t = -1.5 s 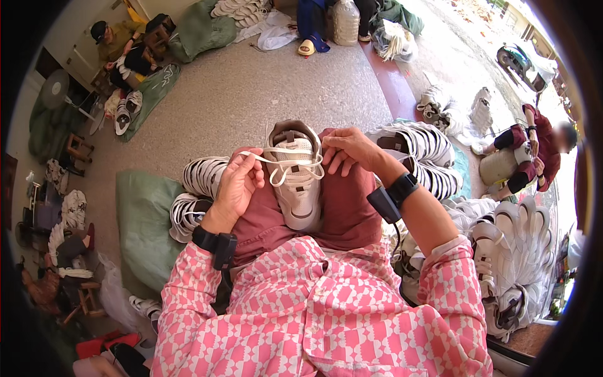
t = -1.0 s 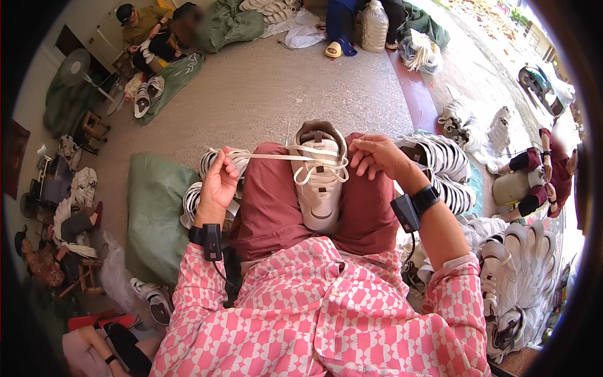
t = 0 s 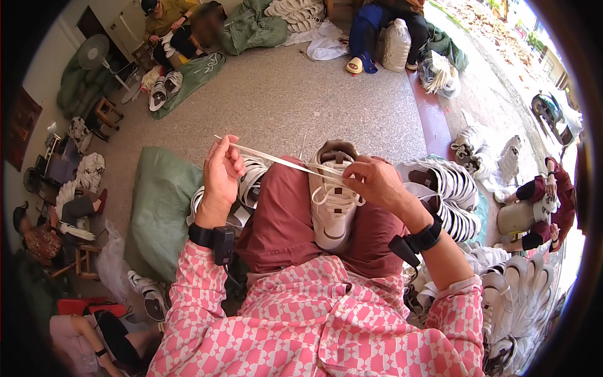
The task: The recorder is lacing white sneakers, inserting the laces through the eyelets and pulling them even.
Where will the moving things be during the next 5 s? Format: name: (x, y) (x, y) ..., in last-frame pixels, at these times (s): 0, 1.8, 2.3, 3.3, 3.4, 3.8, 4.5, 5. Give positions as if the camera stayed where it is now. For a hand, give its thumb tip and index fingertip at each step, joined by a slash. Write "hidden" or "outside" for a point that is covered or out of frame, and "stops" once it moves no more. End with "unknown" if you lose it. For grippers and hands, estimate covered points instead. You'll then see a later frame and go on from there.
white shoelace: (311, 172) (346, 185) (341, 190) (341, 195) (340, 195) (347, 189) (354, 188) (345, 187)
left hand: (224, 137)/(234, 140) (309, 175)/(307, 174) (314, 179)/(311, 180) (326, 179)/(328, 162) (324, 183)/(328, 165) (335, 188)/(333, 180) (328, 194)/(331, 191) (322, 175)/(329, 169)
right hand: (349, 181)/(350, 178) (423, 147)/(416, 145) (367, 167)/(365, 164) (337, 178)/(335, 174) (341, 173)/(341, 172) (368, 148)/(363, 154) (407, 140)/(403, 139) (378, 164)/(377, 163)

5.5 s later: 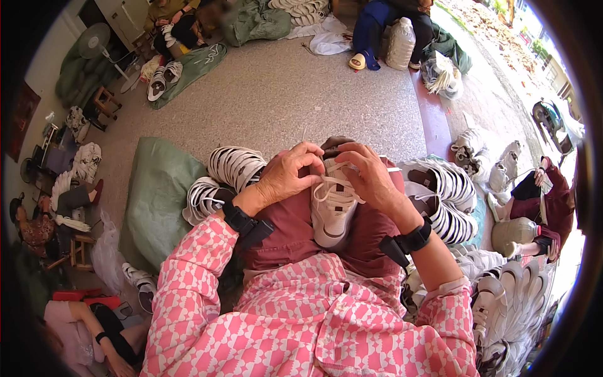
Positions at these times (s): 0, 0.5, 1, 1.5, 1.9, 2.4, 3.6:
left hand: (318, 182)/(318, 172) (321, 182)/(316, 174) (315, 187)/(311, 177) (318, 185)/(317, 177) (324, 181)/(318, 176) (317, 181)/(306, 181) (308, 205)/(309, 193)
right hand: (345, 175)/(339, 164) (341, 174)/(335, 163) (339, 171)/(335, 164) (329, 171)/(325, 166) (349, 175)/(341, 167) (377, 159)/(370, 147) (367, 194)/(364, 185)

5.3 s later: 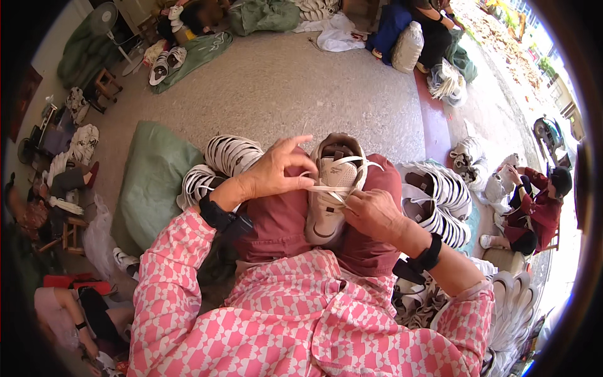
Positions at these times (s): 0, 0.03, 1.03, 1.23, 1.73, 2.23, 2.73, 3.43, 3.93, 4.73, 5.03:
white laced sneaker upper: (334, 190) (333, 190) (333, 193) (335, 190) (288, 162) (330, 186) (331, 189) (268, 157) (279, 163) hidden hidden
white laced sneaker upper: hidden hidden hidden hidden (338, 195) (340, 235) (342, 237) (299, 169) (314, 172) (321, 229) (323, 244)
stack of unlaced white sneaker uppers: hidden hidden hidden hidden hidden hidden hidden (326, 197) (393, 181) (343, 179) (327, 182)
white shoelace: (332, 189) (332, 190) (327, 185) (327, 185) (250, 152) (303, 181) (302, 182) (221, 158) (236, 160) hidden hidden
left hand: (307, 190)/(309, 176) (311, 184)/(313, 170) (342, 176)/(337, 158) (332, 142)/(333, 136) (275, 115)/(299, 114) (320, 139)/(326, 131) (327, 157)/(332, 147) (251, 110)/(285, 105) (257, 112)/(300, 111) (311, 128)/(317, 135) (342, 124)/(338, 117)
right hand: (348, 212)/(354, 209) (348, 210)/(355, 208) (374, 142)/(374, 142) (366, 139)/(359, 148) (354, 152)/(350, 154) (355, 161)/(347, 153) (356, 162)/(347, 156) (330, 163)/(340, 170) (430, 171)/(426, 141) (363, 135)/(360, 124) (346, 142)/(347, 140)

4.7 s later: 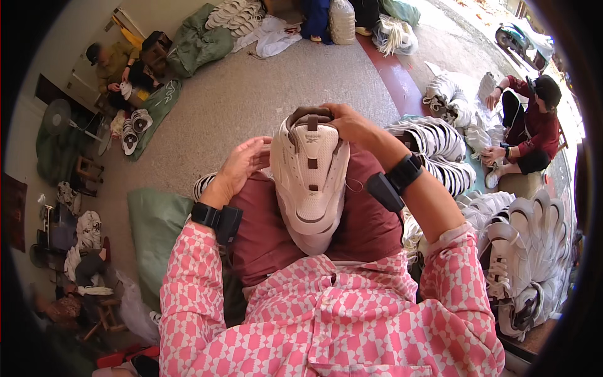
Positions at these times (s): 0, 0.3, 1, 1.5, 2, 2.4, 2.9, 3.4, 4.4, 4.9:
white laced sneaker upper: (304, 232) (314, 245) hidden hidden hidden hidden hidden hidden hidden hidden
stack of unlaced white sneaker uppers: (311, 177) (299, 185) (302, 194) (304, 194) (304, 192) (308, 191) (301, 190) stops
left hand: (264, 142)/(274, 146) (285, 128)/(283, 121) (297, 144)/(291, 137) (307, 170)/(298, 154) (314, 156)/(301, 141) (277, 150)/(287, 142) (256, 166)/(255, 162) (252, 167)/(251, 164) (257, 166)/(254, 162) (251, 168)/(249, 163)
right hand: (311, 128)/(308, 119) (303, 141)/(306, 137) (300, 154)/(297, 142) (317, 146)/(317, 141) (308, 141)/(311, 138) (329, 134)/(330, 141) (420, 210)/(417, 213) (390, 241)/(394, 240) (412, 243)/(418, 245) (391, 229)/(390, 221)

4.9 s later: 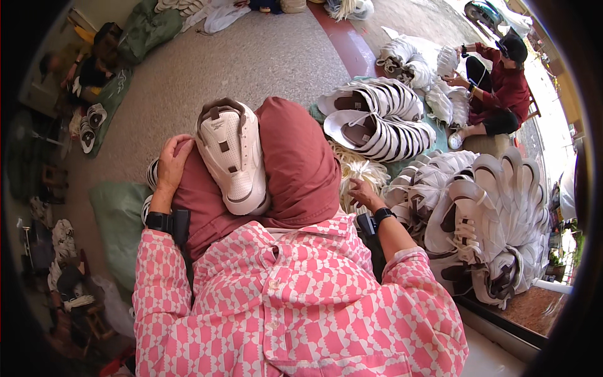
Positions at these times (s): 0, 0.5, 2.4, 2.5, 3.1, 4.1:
white shoelace: hidden (356, 182) (214, 158) (208, 161) (239, 187) (257, 207)
left hand: (189, 142)/(188, 138) (191, 141)/(191, 137) (95, 224)/(112, 241) (91, 224)/(106, 242) (99, 254)/(99, 246) (239, 176)/(239, 166)
right hand: (349, 192)/(348, 184) (352, 190)/(349, 188) (402, 96)/(394, 91) (404, 100)/(396, 95) (454, 99)/(448, 94) (260, 169)/(261, 165)

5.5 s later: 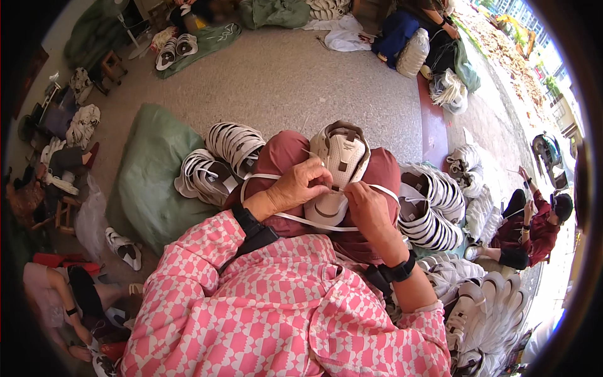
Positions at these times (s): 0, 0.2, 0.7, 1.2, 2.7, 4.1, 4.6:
white shoelace: (325, 227) (325, 226) (325, 227) (325, 227) (334, 189) stops
left hand: (326, 191)/(328, 182) (327, 190)/(328, 182) (327, 190)/(327, 184) (327, 190)/(328, 182) (176, 162)/(178, 155) (318, 190)/(316, 188) (317, 185)/(311, 184)
right hand: (349, 196)/(348, 191) (343, 195)/(343, 188) (348, 194)/(350, 190) (344, 193)/(342, 188) (506, 254)/(506, 249) (354, 197)/(355, 199) (351, 197)/(352, 199)

